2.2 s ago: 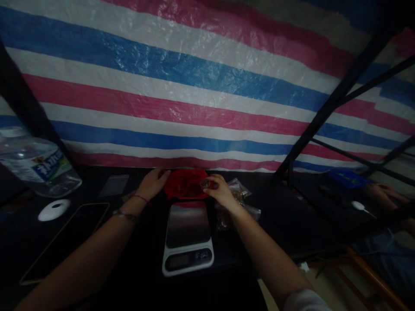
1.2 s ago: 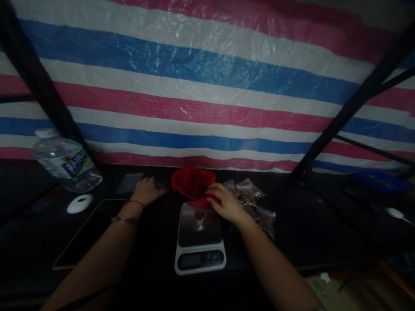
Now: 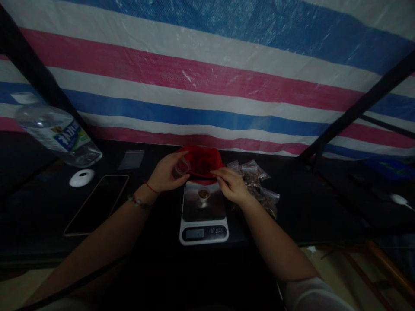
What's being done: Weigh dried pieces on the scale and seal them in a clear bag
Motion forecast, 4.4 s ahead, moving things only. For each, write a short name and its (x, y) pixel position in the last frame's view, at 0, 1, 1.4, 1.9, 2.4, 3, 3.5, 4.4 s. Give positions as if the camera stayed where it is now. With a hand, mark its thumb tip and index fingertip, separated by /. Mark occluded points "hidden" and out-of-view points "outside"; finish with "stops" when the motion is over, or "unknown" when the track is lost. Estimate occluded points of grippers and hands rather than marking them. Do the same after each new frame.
small clear plastic cup: (204, 197) (220, 175) (213, 175) (209, 176) (208, 176) (202, 192) stops
small clear zip bag: (182, 167) (179, 166) (191, 172) (199, 178) (197, 178) (175, 170) (173, 171) (193, 158)
left hand: (188, 175)/(187, 152) (186, 173)/(186, 153) (198, 180)/(198, 159) (207, 188)/(208, 167) (207, 188)/(208, 166) (171, 152)/(190, 152) (168, 154)/(188, 157) (195, 166)/(195, 160)
right hand: (218, 178)/(209, 174) (219, 181)/(216, 167) (211, 181)/(216, 165) (209, 182)/(208, 170) (211, 182)/(212, 165) (200, 205)/(197, 187) (194, 171)/(190, 156) (199, 148)/(195, 141)

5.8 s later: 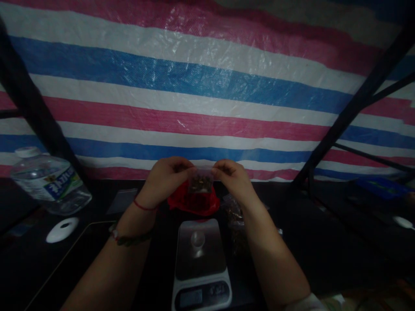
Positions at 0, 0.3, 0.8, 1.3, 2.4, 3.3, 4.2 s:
small clear zip bag: (202, 179) (204, 184) (205, 190) (206, 183) (205, 179) (205, 166) (203, 184)
left hand: (197, 170)/(194, 173) (202, 172)/(200, 176) (210, 177)/(205, 179) (200, 173)/(198, 176) (200, 168)/(197, 171) (195, 169)/(191, 156) (208, 188)/(211, 185)
right hand: (212, 171)/(212, 173) (210, 173)/(209, 174) (208, 176)/(206, 177) (215, 170)/(214, 173) (202, 178)/(202, 177) (213, 168)/(210, 165) (208, 173)/(207, 173)

